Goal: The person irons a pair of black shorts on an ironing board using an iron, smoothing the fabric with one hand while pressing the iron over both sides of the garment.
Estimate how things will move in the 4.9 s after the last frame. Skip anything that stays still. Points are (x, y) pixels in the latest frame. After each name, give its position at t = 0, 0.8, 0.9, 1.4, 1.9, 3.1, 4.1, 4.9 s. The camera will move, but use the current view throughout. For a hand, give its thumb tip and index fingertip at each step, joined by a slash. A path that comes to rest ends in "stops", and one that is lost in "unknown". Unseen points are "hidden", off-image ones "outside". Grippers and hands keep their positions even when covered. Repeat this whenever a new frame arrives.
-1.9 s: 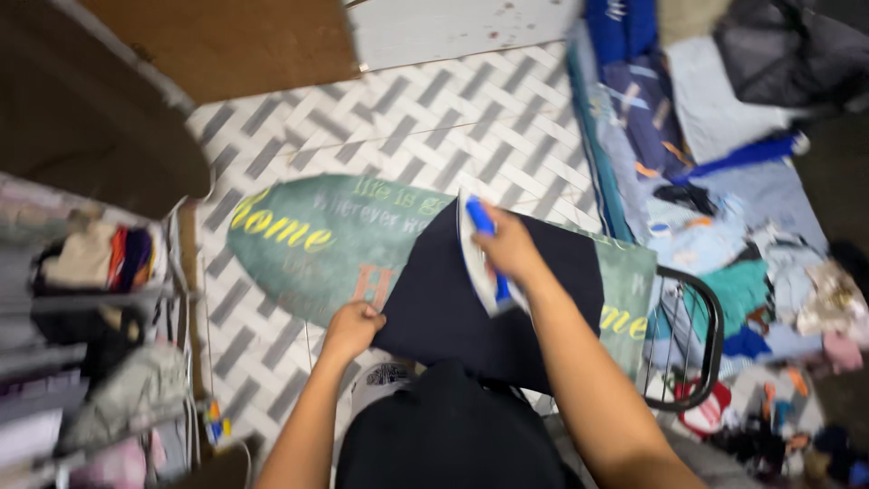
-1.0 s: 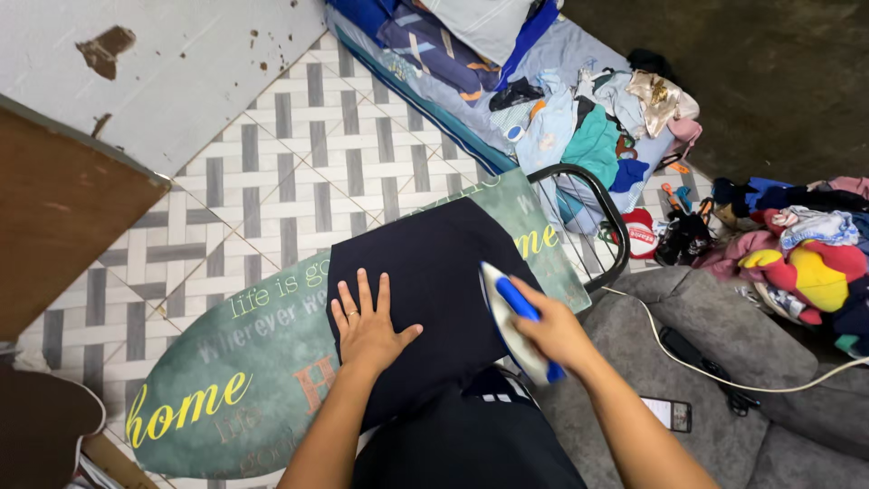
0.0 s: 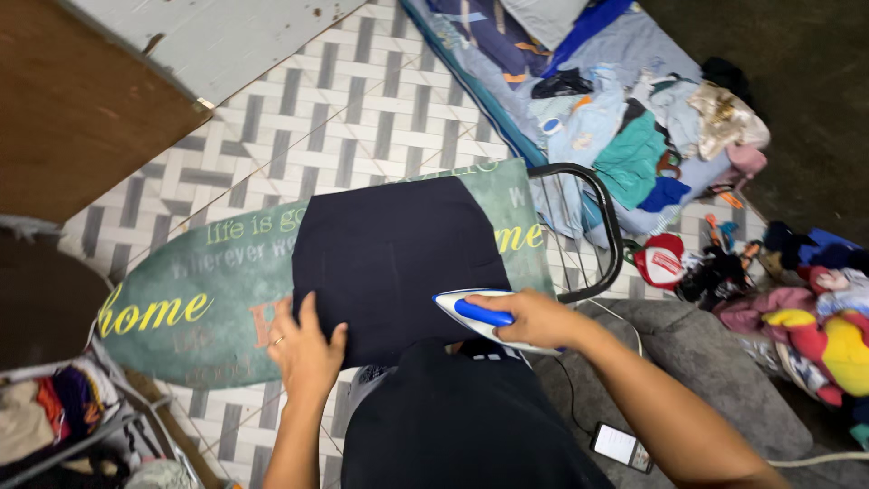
blue and white iron: (492, 319) (466, 296) (462, 310) (392, 304) (348, 304) (341, 322) (316, 348) (413, 299)
black shorts: (394, 272) (382, 261) (386, 256) (384, 246) (383, 252) (363, 274) (334, 275) (392, 256)
left hand: (343, 329)/(307, 295) (286, 352)/(285, 355) (288, 353)/(288, 354) (291, 344)/(290, 346) (290, 345)/(291, 346) (293, 378)/(287, 366) (263, 394)/(264, 377) (331, 319)/(338, 308)
right hand: (497, 332)/(462, 293) (480, 310)/(436, 289) (474, 319)/(426, 308) (399, 313)/(366, 281) (341, 308)/(318, 273) (336, 328)/(296, 311) (336, 356)/(286, 353) (408, 303)/(399, 262)

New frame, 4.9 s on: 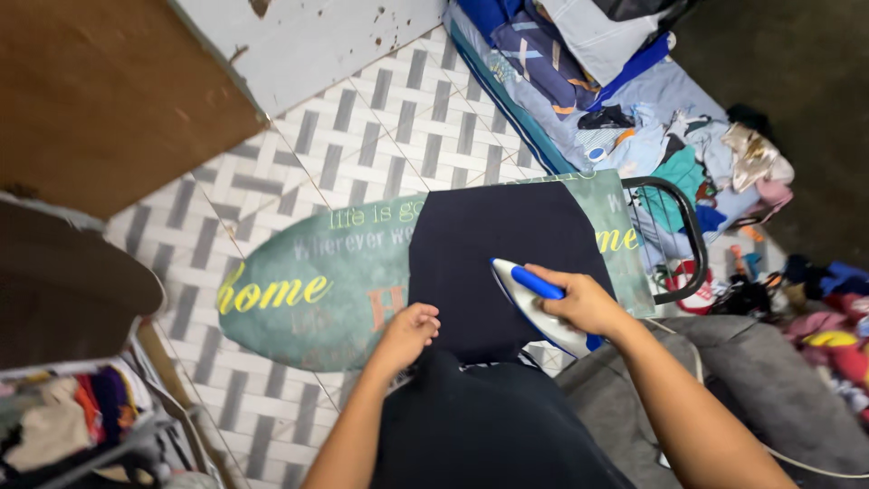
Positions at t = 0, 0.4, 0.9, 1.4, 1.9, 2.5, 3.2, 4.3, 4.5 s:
blue and white iron: (543, 306) (523, 284) (542, 268) (623, 299) (646, 304) (689, 263) (702, 252) (691, 239) (691, 239)
black shorts: (497, 266) (486, 276) (487, 273) (487, 273) (487, 273) (487, 273) (487, 273) (497, 204) (485, 211)
left hand: (433, 325)/(437, 315) (426, 327)/(428, 316) (495, 321)/(485, 269) (517, 331)/(492, 263) (517, 333)/(493, 264) (602, 316)/(587, 246) (554, 271)/(533, 229) (373, 129)/(371, 134) (377, 154)/(365, 155)
right hand: (540, 308)/(525, 268) (514, 286)/(499, 246) (533, 267)/(536, 230) (611, 297)/(611, 257) (630, 294)/(629, 257) (668, 251)/(676, 226) (675, 236)/(689, 208) (614, 115)/(637, 127) (570, 140)/(590, 131)

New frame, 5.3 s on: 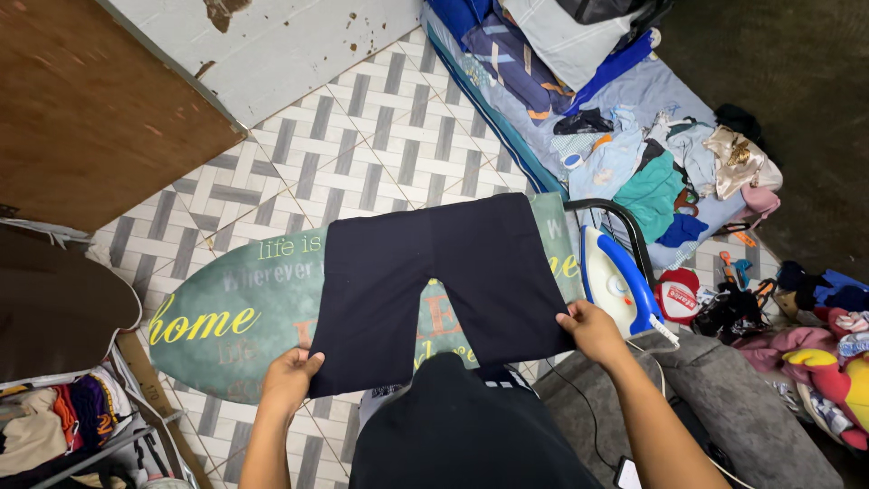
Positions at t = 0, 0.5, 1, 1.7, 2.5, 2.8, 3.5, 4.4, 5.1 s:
blue and white iron: (619, 283) (626, 281) (589, 340) (574, 288) (530, 223) (530, 281) (492, 231) (507, 246) (588, 320)
left hand: (321, 354)/(321, 361) (456, 288)/(449, 294) (449, 289)/(451, 297) (444, 289)/(448, 294) (430, 259)/(432, 269) (441, 279)/(441, 284) (419, 215)/(417, 199) (451, 299)/(446, 301) (461, 322)/(464, 327)
right hand: (558, 318)/(570, 322) (611, 262)/(629, 227) (567, 340)/(554, 297) (560, 292)/(557, 253) (504, 219)/(508, 185) (513, 286)/(502, 252) (492, 235)/(500, 207) (496, 251)/(487, 216) (549, 303)/(512, 278)

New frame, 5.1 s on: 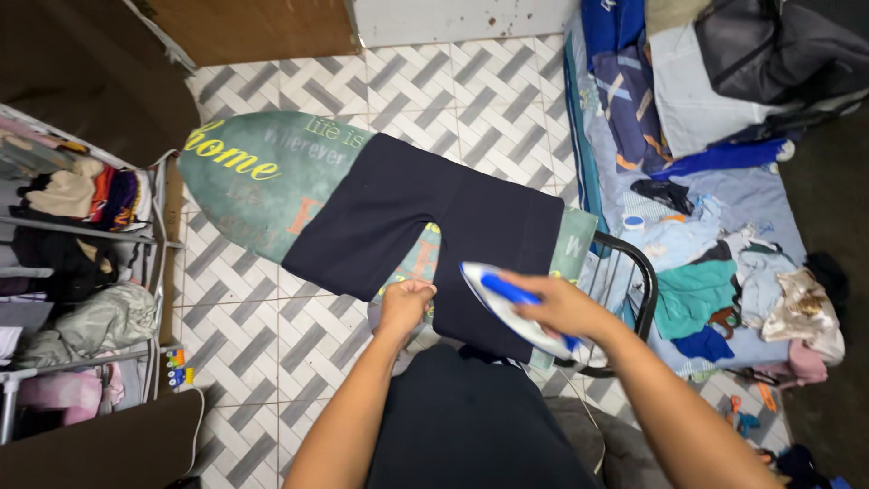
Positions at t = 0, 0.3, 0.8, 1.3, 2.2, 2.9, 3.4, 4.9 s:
blue and white iron: (520, 310) (489, 267) (488, 276) (510, 303) (512, 336) (478, 315) (481, 278) (544, 239)
left hand: (433, 287)/(433, 293) (434, 286)/(434, 291) (436, 288)/(437, 292) (438, 298)/(431, 306) (437, 351)/(436, 356) (436, 354)/(436, 356) (420, 311)/(421, 311) (420, 223)/(435, 198)
right hand: (514, 307)/(496, 266) (480, 266)/(473, 230) (482, 276)/(466, 240) (506, 308)/(480, 273) (508, 346)/(475, 309) (471, 315)/(462, 275) (473, 268)/(479, 232) (553, 222)/(574, 202)

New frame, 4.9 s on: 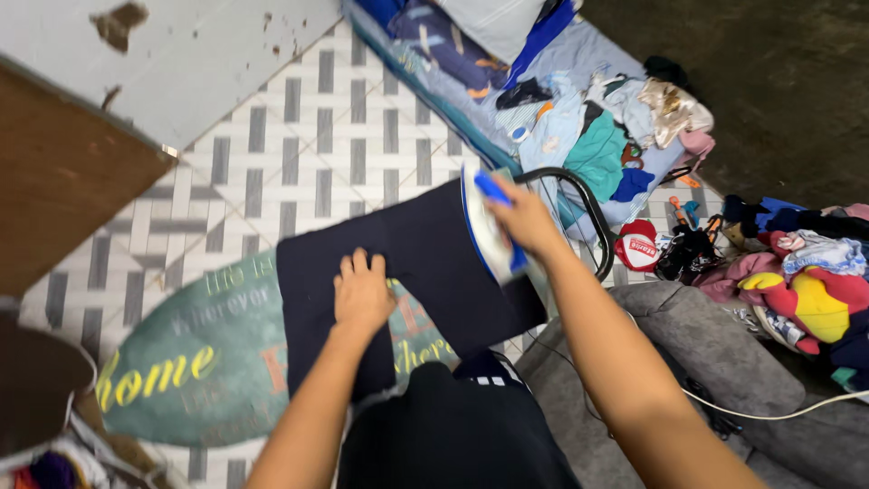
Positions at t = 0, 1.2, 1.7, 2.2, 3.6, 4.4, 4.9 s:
blue and white iron: (492, 224) (473, 268) (477, 267) (492, 278) (518, 312) (502, 299) (489, 294)
left hand: (386, 290)/(380, 260) (451, 339)/(453, 343) (453, 341)/(455, 345) (452, 338)/(454, 344) (418, 345)/(423, 345) (480, 364)/(483, 368) (477, 366)/(478, 374)
right hand: (489, 208)/(489, 179) (473, 275)/(443, 254) (483, 278)/(446, 262) (497, 294)/(459, 282) (533, 330)/(493, 321) (511, 312)/(474, 294) (491, 313)/(451, 298)

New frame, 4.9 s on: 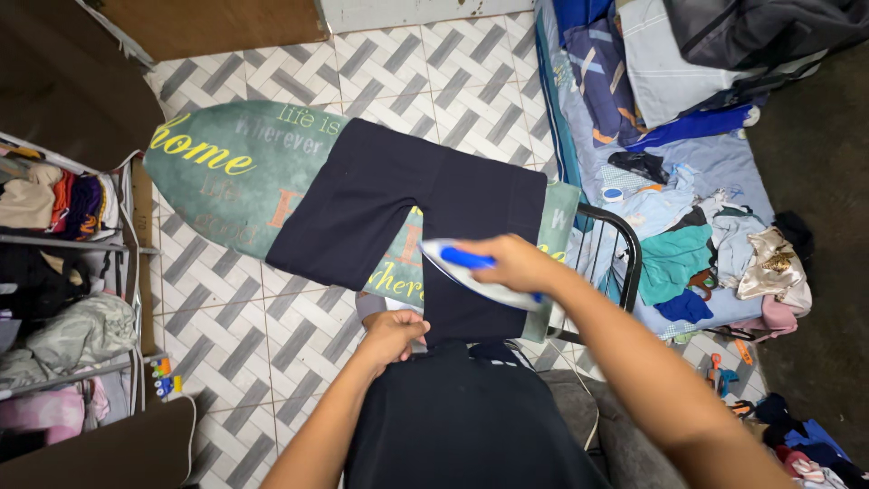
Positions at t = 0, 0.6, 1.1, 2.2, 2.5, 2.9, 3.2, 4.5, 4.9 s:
blue and white iron: (482, 273) (504, 261) (528, 261) (595, 296) stops
left hand: (428, 324)/(424, 332) (426, 327)/(422, 334) (426, 320)/(423, 329) (373, 196)/(370, 191) (408, 225)/(418, 214) (417, 198)/(420, 188) (321, 173)/(310, 157) (326, 168)/(319, 169) (295, 239)/(286, 237)
right hand: (469, 279)/(446, 242) (500, 267)/(473, 239) (526, 262)/(510, 229) (552, 252)/(566, 232) (505, 243)/(510, 231) (400, 238)/(411, 236) (404, 207)/(399, 213) (404, 204)/(404, 219) (362, 250)/(377, 264)

